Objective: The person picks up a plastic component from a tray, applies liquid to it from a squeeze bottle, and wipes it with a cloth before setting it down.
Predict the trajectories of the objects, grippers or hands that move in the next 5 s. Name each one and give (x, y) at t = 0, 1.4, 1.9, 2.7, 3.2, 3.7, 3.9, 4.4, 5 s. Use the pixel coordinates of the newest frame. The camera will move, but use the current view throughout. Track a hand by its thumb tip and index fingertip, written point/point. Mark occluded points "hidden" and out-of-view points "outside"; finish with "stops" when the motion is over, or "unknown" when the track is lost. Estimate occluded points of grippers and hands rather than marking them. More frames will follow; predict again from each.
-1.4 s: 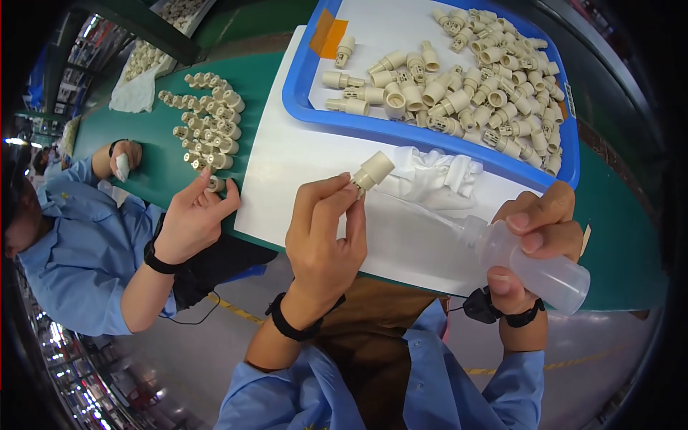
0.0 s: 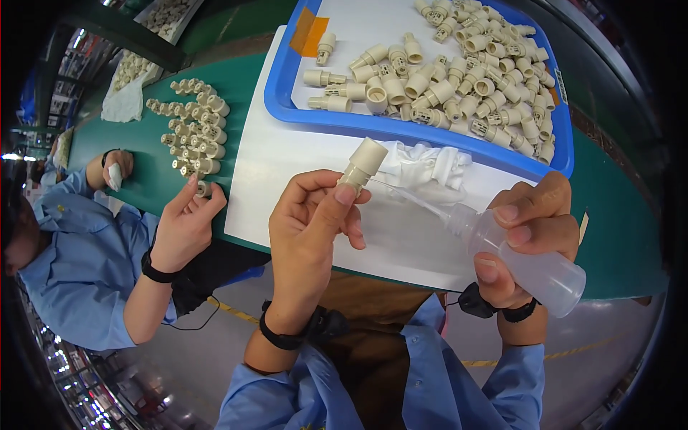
translucent squeeze bottle: (527, 261) (556, 213) (557, 209) (558, 203) (550, 220) (529, 257) (526, 258) (529, 259) (531, 262)
cream plastic component: (363, 164) hidden (206, 194) stops
cream plastic component: (323, 77) (323, 77) (314, 85) (299, 98) (346, 177) (371, 175) (372, 175) (360, 169) (362, 167)
left hand: (343, 188)/(343, 177) (246, 150)/(244, 120) (327, 81)/(331, 72) (288, 116)/(279, 104) (334, 193)/(327, 182) (359, 197)/(348, 192) (360, 198)/(350, 192) (360, 198)/(338, 183) (331, 183)/(354, 184)
right hand: (471, 266)/(514, 241) (516, 211)/(546, 175) unknown

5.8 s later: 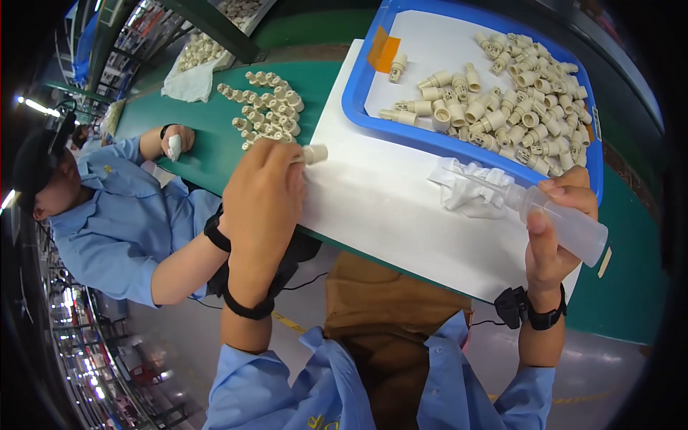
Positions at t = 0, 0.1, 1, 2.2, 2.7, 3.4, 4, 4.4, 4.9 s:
translucent squeeze bottle: (562, 224) (559, 214) (584, 201) (553, 250) (553, 251) (553, 252) (554, 255) (565, 248) (563, 220)
cream plastic component: (312, 155) (311, 161) (278, 179) (278, 179) (278, 179) (278, 179) hidden hidden hidden
cream plastic component: (398, 68) (398, 68) hidden (429, 182) (426, 181) (427, 176) (427, 177) (380, 182) (239, 180)
left hand: (305, 166)/(303, 159) (302, 162)/(304, 154) (396, 68)/(385, 68) (416, 202)/(414, 196) (414, 202)/(406, 192) (412, 190)/(404, 184) (393, 178)/(417, 188) (347, 190)/(365, 191) (230, 179)/(231, 170)
right hand: (525, 215)/(552, 193) (524, 207)/(550, 185) (558, 179)/(579, 168) (504, 250)/(543, 224) (503, 250)/(539, 229) (503, 251)/(541, 230) (502, 252)/(542, 232) (528, 247)/(556, 221) (534, 220)/(553, 193)

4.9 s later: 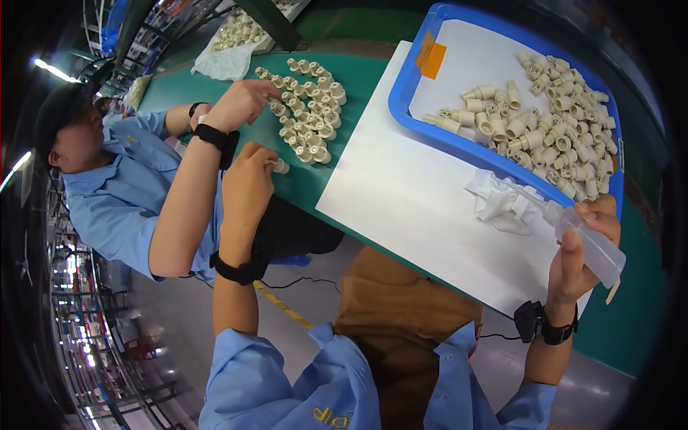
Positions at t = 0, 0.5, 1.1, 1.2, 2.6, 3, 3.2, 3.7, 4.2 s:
translucent squeeze bottle: (589, 245) (604, 240) (606, 233) (607, 233) (573, 279) stops
cream plastic component: (443, 123) (443, 123) (446, 124) (446, 125) (469, 190) (470, 187) (470, 187) (469, 180) (461, 182)
left hand: (268, 163)/(271, 154) (374, 136)/(381, 116) (426, 118)/(426, 117) (428, 118)/(426, 116) (452, 207)/(453, 206) (454, 206)/(451, 196) (457, 208)/(450, 192) (451, 196)/(450, 186) (428, 184)/(455, 188)
right hand: (565, 241)/(583, 219) (583, 225)/(602, 211) (582, 213)/(604, 204) (582, 213)/(604, 204) (528, 277)/(566, 259) (531, 281)/(566, 262) (535, 279)/(567, 262) (535, 279)/(568, 262) (531, 273)/(569, 258)

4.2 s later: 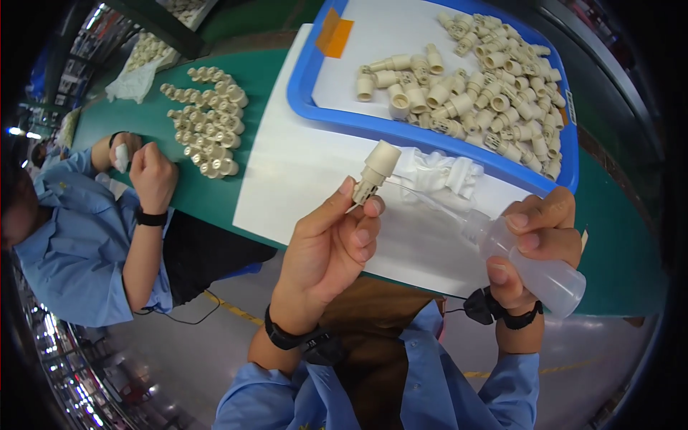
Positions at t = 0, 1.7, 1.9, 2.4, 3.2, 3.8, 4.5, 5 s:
translucent squeeze bottle: (531, 267) (572, 207) (572, 205) (552, 273) (544, 273) (542, 271) (541, 268) (562, 235)
cream plastic component: (376, 170) (195, 179) (195, 179) (195, 179) hidden hidden hidden hidden
cream plastic component: (364, 84) (354, 93) (344, 101) (390, 162) (394, 171) (397, 166) (386, 162) (200, 168)
left hand: (338, 180)/(372, 177) (361, 78)/(355, 73) (333, 87)/(328, 81) (375, 187)/(369, 181) (381, 197)/(368, 193) (376, 185)/(367, 174) (353, 167)/(382, 181) (189, 186)/(184, 180)
right hand: (478, 266)/(524, 246) (543, 188)/(568, 169) (543, 184)/(568, 168) (508, 287)/(547, 257) (492, 280)/(534, 250) (491, 272)/(533, 251) (488, 269)/(532, 245) (534, 236)/(556, 204)

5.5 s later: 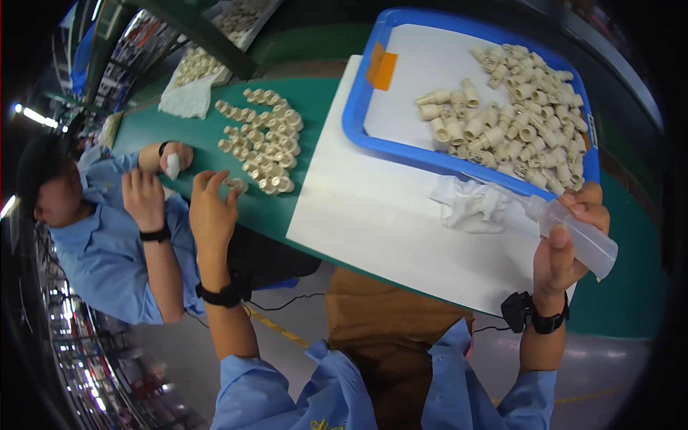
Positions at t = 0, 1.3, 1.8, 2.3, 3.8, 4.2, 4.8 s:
translucent squeeze bottle: (577, 236) (590, 213) (587, 241) (559, 274) (555, 277) (556, 277) (576, 258)
cream plastic component: (435, 98) hidden (423, 158) (434, 200) (441, 191) (437, 189) (244, 200)
left hand: (229, 187)/(224, 173) (428, 112)/(417, 123) (412, 172)/(407, 163) (421, 219)/(415, 216) (409, 199)/(419, 199) (403, 194)/(427, 200) (237, 213)/(233, 204)
right hand: (553, 236)/(571, 204) (576, 199)/(585, 181) (572, 234)/(593, 209) (520, 281)/(556, 253) (510, 274)/(548, 257) (516, 274)/(550, 255) (550, 260)/(569, 230)

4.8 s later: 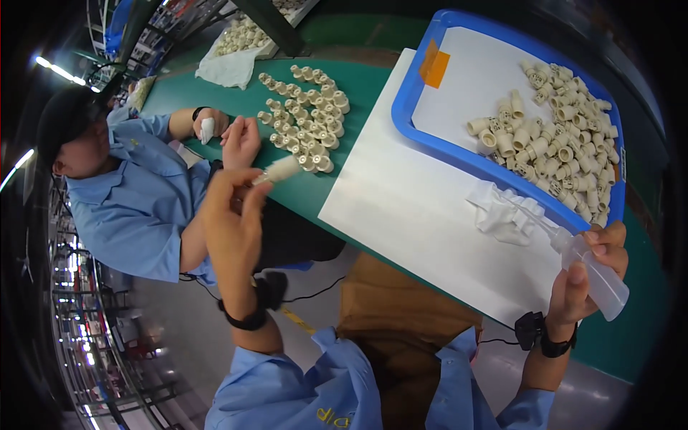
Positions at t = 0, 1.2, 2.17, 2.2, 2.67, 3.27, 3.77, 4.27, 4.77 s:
translucent squeeze bottle: (595, 276) (617, 247) (607, 239) (607, 241) (584, 285) (578, 289) (578, 291) stops
cream plastic component: (279, 171) (291, 163) (291, 163) (291, 163) (291, 163) (291, 163) (291, 163) hidden hidden
cream plastic component: (487, 141) (487, 141) (447, 177) (448, 177) (474, 179) (488, 190) (486, 187) (487, 186) (482, 183)
left hand: (268, 185)/(265, 176) (483, 142)/(479, 123) (447, 194)/(446, 186) (448, 195)/(445, 185) (462, 200)/(458, 186) (466, 207)/(470, 201) (467, 208)/(464, 192) (465, 197)/(460, 188) (447, 181)/(468, 200)
right hand: (572, 274)/(592, 249) (605, 228)/(619, 210) (594, 226)/(607, 210) (592, 226)/(606, 211) (555, 281)/(586, 259) (538, 282)/(576, 270) (537, 281)/(575, 272) unknown

